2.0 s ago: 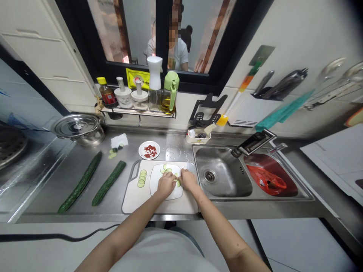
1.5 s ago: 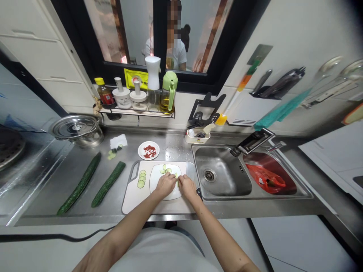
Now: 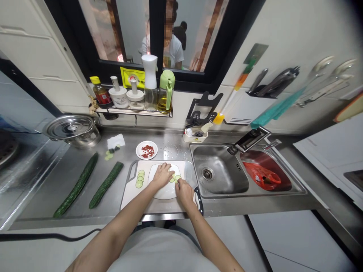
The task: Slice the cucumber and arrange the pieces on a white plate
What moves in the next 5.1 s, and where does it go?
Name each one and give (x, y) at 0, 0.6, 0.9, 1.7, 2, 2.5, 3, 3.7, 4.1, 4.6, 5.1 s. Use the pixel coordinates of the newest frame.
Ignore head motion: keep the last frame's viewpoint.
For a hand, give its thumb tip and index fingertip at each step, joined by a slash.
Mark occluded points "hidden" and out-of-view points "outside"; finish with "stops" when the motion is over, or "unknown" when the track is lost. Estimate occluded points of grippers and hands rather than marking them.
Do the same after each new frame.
left hand: (172, 176)/(173, 174) (172, 177)/(173, 175) (173, 180)/(172, 180) (170, 181)/(173, 180) (170, 180)/(173, 180) (159, 172)/(160, 171) (162, 172)/(162, 172) stops
right hand: (178, 183)/(178, 185) (180, 181)/(179, 181) (183, 177)/(182, 178) (182, 176)/(182, 178) (182, 177)/(182, 178) (172, 176)/(172, 177) (165, 174)/(167, 173) stops

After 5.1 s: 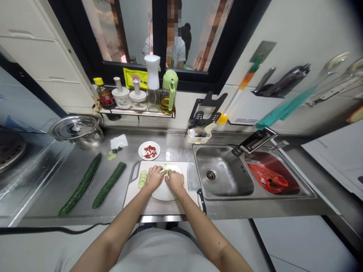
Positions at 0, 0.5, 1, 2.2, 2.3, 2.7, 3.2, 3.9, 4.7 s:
thin cucumber slices: (141, 184) (141, 184) (142, 185) (147, 182) (152, 182) (161, 184) (162, 183) (163, 178) (166, 181)
left hand: (164, 175)/(167, 172) (160, 172)/(163, 169) (140, 178)/(140, 175) (147, 180)/(145, 180) (151, 179)/(149, 179) (158, 180)/(156, 178) (160, 178)/(163, 179) (164, 181)/(162, 170) (166, 182)/(165, 171)
right hand: (167, 176)/(168, 173) (173, 173)/(174, 170) (188, 180)/(186, 181) (180, 181)/(178, 181) (173, 180)/(172, 178) (163, 180)/(162, 182) (166, 179)/(165, 182) (167, 181)/(167, 183) (169, 182)/(168, 186)

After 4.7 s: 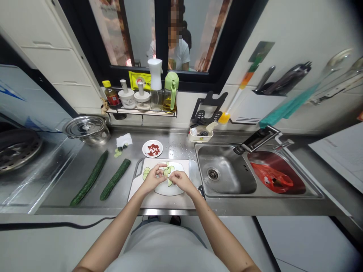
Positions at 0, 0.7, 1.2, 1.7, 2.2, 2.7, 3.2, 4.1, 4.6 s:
thin cucumber slices: (168, 176) (167, 183) (167, 185) (166, 187) (166, 186) (167, 186) (168, 191) stops
thin cucumber slices: (145, 175) (145, 175) (145, 175) (145, 175) (145, 175) (145, 175) (146, 176) (151, 177) (165, 169)
left hand: (168, 177)/(167, 167) (164, 185)/(168, 179) (166, 185)/(168, 183) (166, 185)/(168, 183) (167, 184)/(169, 183) (167, 184)/(169, 183) (153, 180)/(154, 176) (152, 174)/(150, 174) (166, 170)/(164, 167)
right hand: (171, 177)/(170, 181) (172, 187)/(170, 188) (169, 190)/(169, 191) (170, 190)/(169, 191) (172, 190)/(169, 189) (173, 189)/(169, 189) (176, 188)/(172, 185) (179, 184)/(176, 184) (165, 170)/(165, 172)

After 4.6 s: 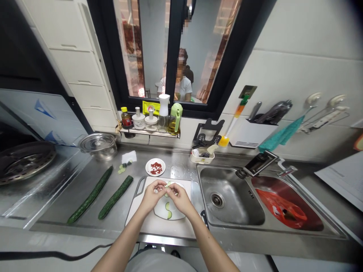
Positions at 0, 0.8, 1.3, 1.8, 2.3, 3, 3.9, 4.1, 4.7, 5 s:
thin cucumber slices: (168, 185) (170, 181) (169, 182) (170, 183) (170, 186) (168, 207) stops
left hand: (167, 189)/(166, 185) (167, 179)/(167, 179) (170, 181)/(167, 174) (171, 184)/(168, 173) (171, 186)/(169, 177) (164, 207)/(166, 205) (163, 214)/(167, 213) (163, 214)/(167, 213) (164, 214)/(169, 212) (164, 214)/(170, 211)
right hand: (167, 189)/(167, 191) (172, 182)/(171, 185) (172, 186)/(169, 184) (172, 186)/(171, 190) (172, 188)/(171, 191) (173, 206)/(171, 206) (172, 207)/(171, 207) (173, 207)/(171, 209) (174, 212)/(170, 209) (173, 212)/(169, 207)

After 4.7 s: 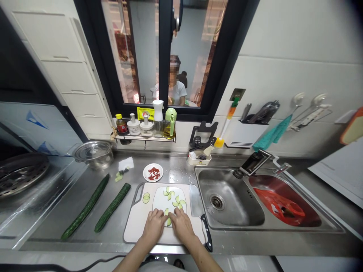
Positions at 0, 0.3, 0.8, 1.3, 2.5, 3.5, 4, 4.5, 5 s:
thin cucumber slices: (146, 199) (146, 199) (146, 199) (146, 199) (146, 199) (163, 199) (164, 197) (163, 198) (162, 194)
left hand: (163, 220)/(168, 218) (163, 220)/(169, 217) (164, 219)/(169, 217) (163, 219)/(168, 217) (142, 199)/(144, 197) (165, 201)/(163, 197) (162, 194)/(168, 205) (163, 196)/(165, 202) (164, 196)/(163, 197)
right hand: (173, 218)/(169, 215) (173, 217)/(168, 213) (172, 217)/(167, 215) (171, 216)/(168, 213) (178, 210)/(174, 207) (167, 199)/(165, 202) (167, 195)/(165, 196) (166, 198)/(165, 198) (166, 199)/(165, 199)

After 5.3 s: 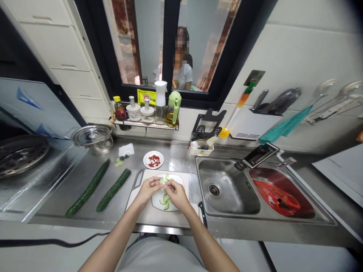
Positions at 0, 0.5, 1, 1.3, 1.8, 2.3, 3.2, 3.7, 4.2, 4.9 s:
thin cucumber slices: (163, 182) (161, 183) (160, 183) (160, 185) stops
left hand: (164, 184)/(163, 180) (162, 182)/(160, 171) (161, 181)/(159, 172) (158, 183)/(158, 175) (156, 185)/(159, 179) (156, 186)/(159, 180) (155, 185)/(158, 183) (153, 184)/(156, 181) (156, 184)/(158, 184) (147, 181)/(148, 177)
right hand: (165, 186)/(164, 188) (163, 183)/(163, 186) (163, 183)/(162, 187) (163, 186)/(161, 188) (163, 187)/(161, 187) (162, 187)/(161, 186) (161, 190)/(160, 190) (163, 189)/(161, 187) (161, 191)/(161, 191) (168, 182)/(167, 178)

